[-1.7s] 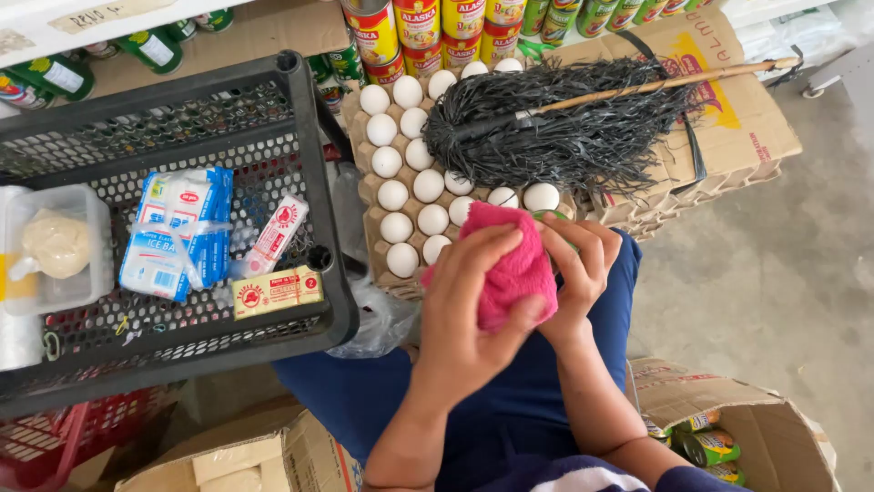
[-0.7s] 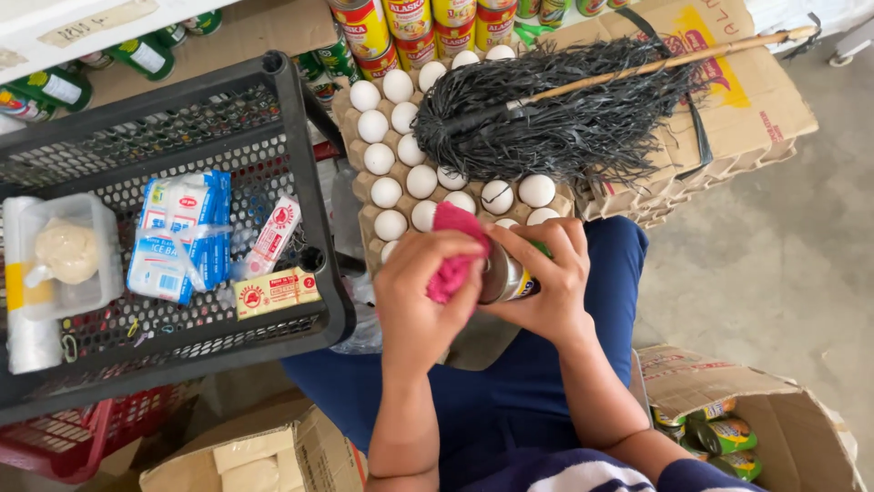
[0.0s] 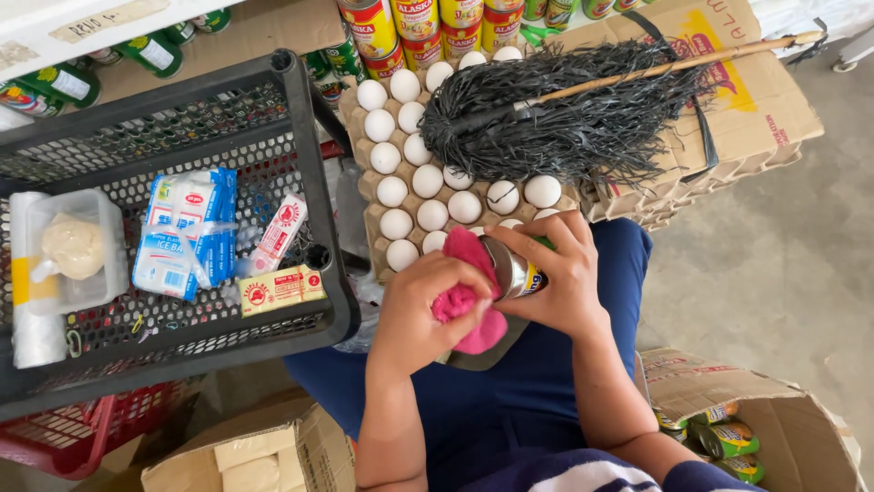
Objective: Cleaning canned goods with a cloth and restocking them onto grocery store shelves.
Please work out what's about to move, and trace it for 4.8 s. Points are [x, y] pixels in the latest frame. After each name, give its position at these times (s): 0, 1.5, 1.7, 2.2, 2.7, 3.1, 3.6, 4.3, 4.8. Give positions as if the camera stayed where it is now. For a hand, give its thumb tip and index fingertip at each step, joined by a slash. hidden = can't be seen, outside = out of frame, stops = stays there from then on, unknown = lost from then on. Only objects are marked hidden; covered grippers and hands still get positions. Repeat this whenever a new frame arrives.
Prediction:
pink cloth: [470, 290] [470, 264] [476, 247] [455, 218] [427, 203] [449, 168] stops
Argentina Giniling can with torn label: [519, 265] [519, 249] [522, 249] [533, 259] [501, 252] [419, 198] [102, 15] outside outside
left hand: [487, 303]/[480, 291] [495, 302]/[464, 270] [509, 280]/[502, 256] [471, 234]/[454, 179] [493, 290]/[484, 211] [455, 283]/[372, 140] [183, 70]/outside outside outside
right hand: [487, 294]/[494, 227] [538, 234]/[515, 202] [541, 239]/[520, 205] [553, 242]/[528, 198] [503, 275]/[510, 197] [435, 224]/[457, 137] [153, 38]/outside outside outside

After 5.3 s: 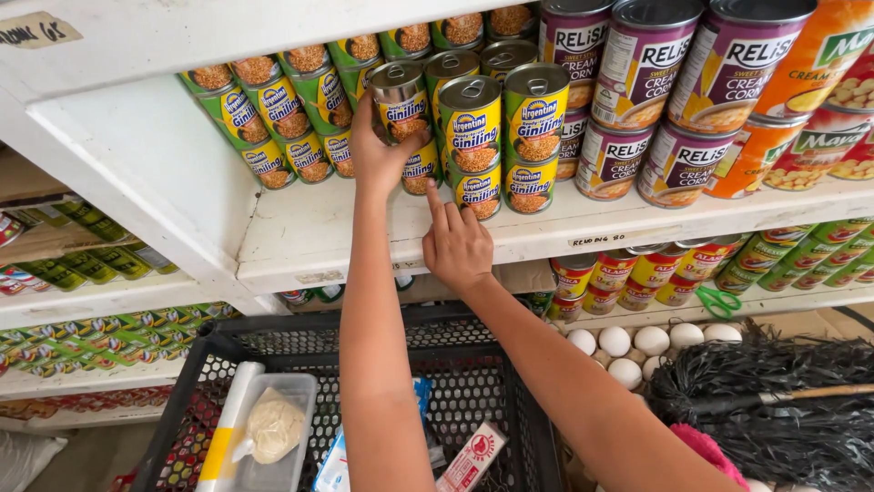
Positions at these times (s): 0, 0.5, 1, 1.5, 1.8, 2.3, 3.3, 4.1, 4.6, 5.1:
left hand: [424, 133]/[376, 84] [426, 136]/[381, 92] [429, 144]/[393, 112] [426, 144]/[392, 114] [429, 142]/[394, 113] [454, 164]/[409, 138] [488, 169]/[457, 146] [488, 173]/[461, 150] [488, 175]/[460, 146] [418, 310]/[389, 290]
right hand: [436, 227]/[432, 179] [434, 227]/[429, 181] [433, 226]/[428, 186] [434, 227]/[428, 185] [433, 226]/[427, 183] [430, 230]/[446, 212] [434, 234]/[441, 221] [432, 237]/[439, 222] [433, 240]/[438, 223] [439, 270]/[436, 238]

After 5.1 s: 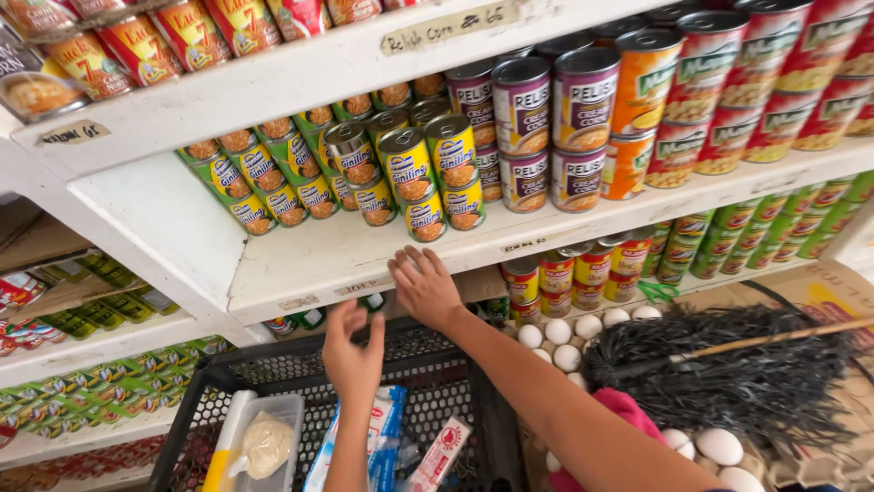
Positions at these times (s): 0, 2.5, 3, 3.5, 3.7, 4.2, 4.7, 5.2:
pink cloth: [615, 424] hidden hidden hidden outside outside outside outside
right hand: [400, 286]/[393, 259] outside outside outside outside outside/[715, 461] outside/[728, 481] outside/[734, 483]

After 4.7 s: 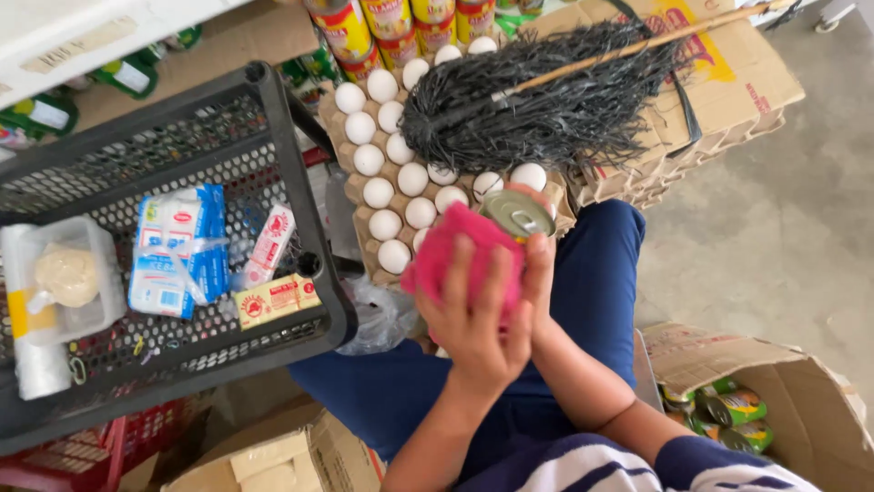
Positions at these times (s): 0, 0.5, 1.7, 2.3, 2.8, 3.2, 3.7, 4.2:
pink cloth: [462, 262] [474, 284] [476, 306] [462, 268] [458, 255] [469, 270] [470, 287] [463, 265]
green and yellow Argentina Giniling can: [511, 239] [507, 252] [499, 263] [499, 252] [504, 241] [511, 233] [508, 255] [503, 246]
left hand: [508, 290]/[493, 247] [477, 262]/[477, 221] [437, 251]/[446, 215] [466, 263]/[452, 235] [490, 275]/[491, 249] [518, 299]/[522, 268] [451, 257]/[459, 217] [473, 273]/[471, 239]
right hand: [541, 238]/[506, 203] [535, 240]/[508, 202] [540, 258]/[502, 212] [535, 233]/[498, 205] [544, 227]/[504, 205] [552, 223]/[494, 213] [539, 246]/[510, 202] [513, 243]/[506, 211]

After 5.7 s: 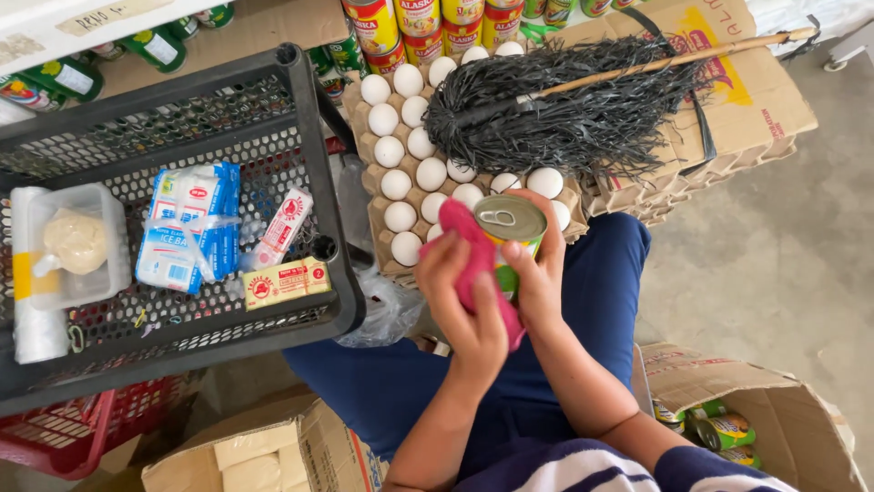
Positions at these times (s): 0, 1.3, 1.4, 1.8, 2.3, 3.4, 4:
pink cloth: [474, 267] [474, 250] [484, 246] [469, 283] [474, 277] [470, 274] [478, 292]
green and yellow Argentina Giniling can: [508, 243] [523, 236] [524, 248] [527, 236] [520, 229] [539, 233] [536, 233]
left hand: [482, 272]/[463, 242] [531, 287]/[533, 252] [501, 258]/[507, 221] [435, 245]/[436, 219] [468, 256]/[450, 240] [505, 275]/[488, 266] [525, 294]/[510, 287]
right hand: [508, 245]/[514, 198] [572, 217]/[518, 195] [574, 219]/[518, 193] [582, 204]/[515, 187] [557, 218]/[524, 192] [574, 213]/[530, 197] [575, 211]/[524, 201]

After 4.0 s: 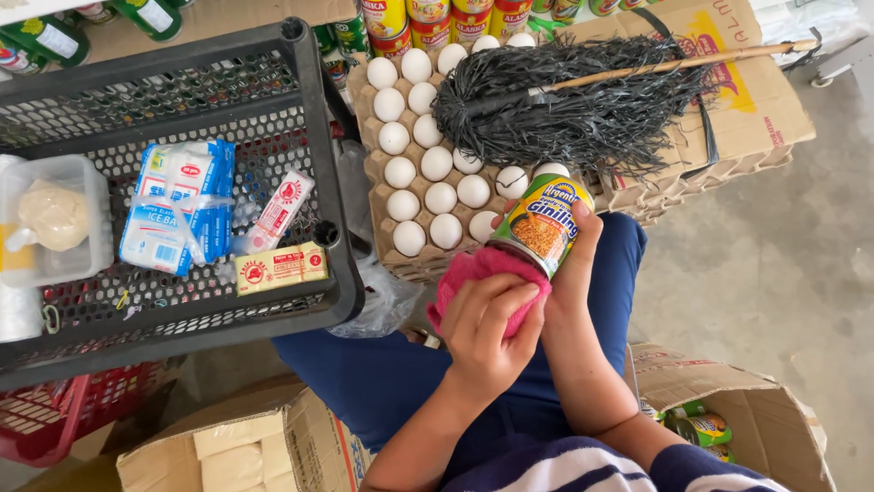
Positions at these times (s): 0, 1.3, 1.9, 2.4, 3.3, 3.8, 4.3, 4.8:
pink cloth: [485, 284] [433, 298] [453, 271] [453, 266] [454, 248] [432, 265] [422, 255] [425, 282]
green and yellow Argentina Giniling can: [541, 225] [540, 229] [521, 249] [522, 252] [525, 245] [517, 251] [512, 253] [506, 252]
left hand: [532, 288]/[519, 280] [443, 280]/[428, 262] [503, 281]/[500, 265] [501, 268]/[496, 254] [513, 289]/[515, 274] [489, 303]/[495, 290] [483, 250]/[482, 235] [482, 282]/[485, 266]
right hand: [584, 205]/[530, 192] [498, 249]/[556, 193] [491, 260]/[517, 216] [485, 269]/[512, 217] [496, 255]/[516, 215] [492, 271]/[507, 220] [493, 271]/[503, 221] [495, 269]/[494, 223]

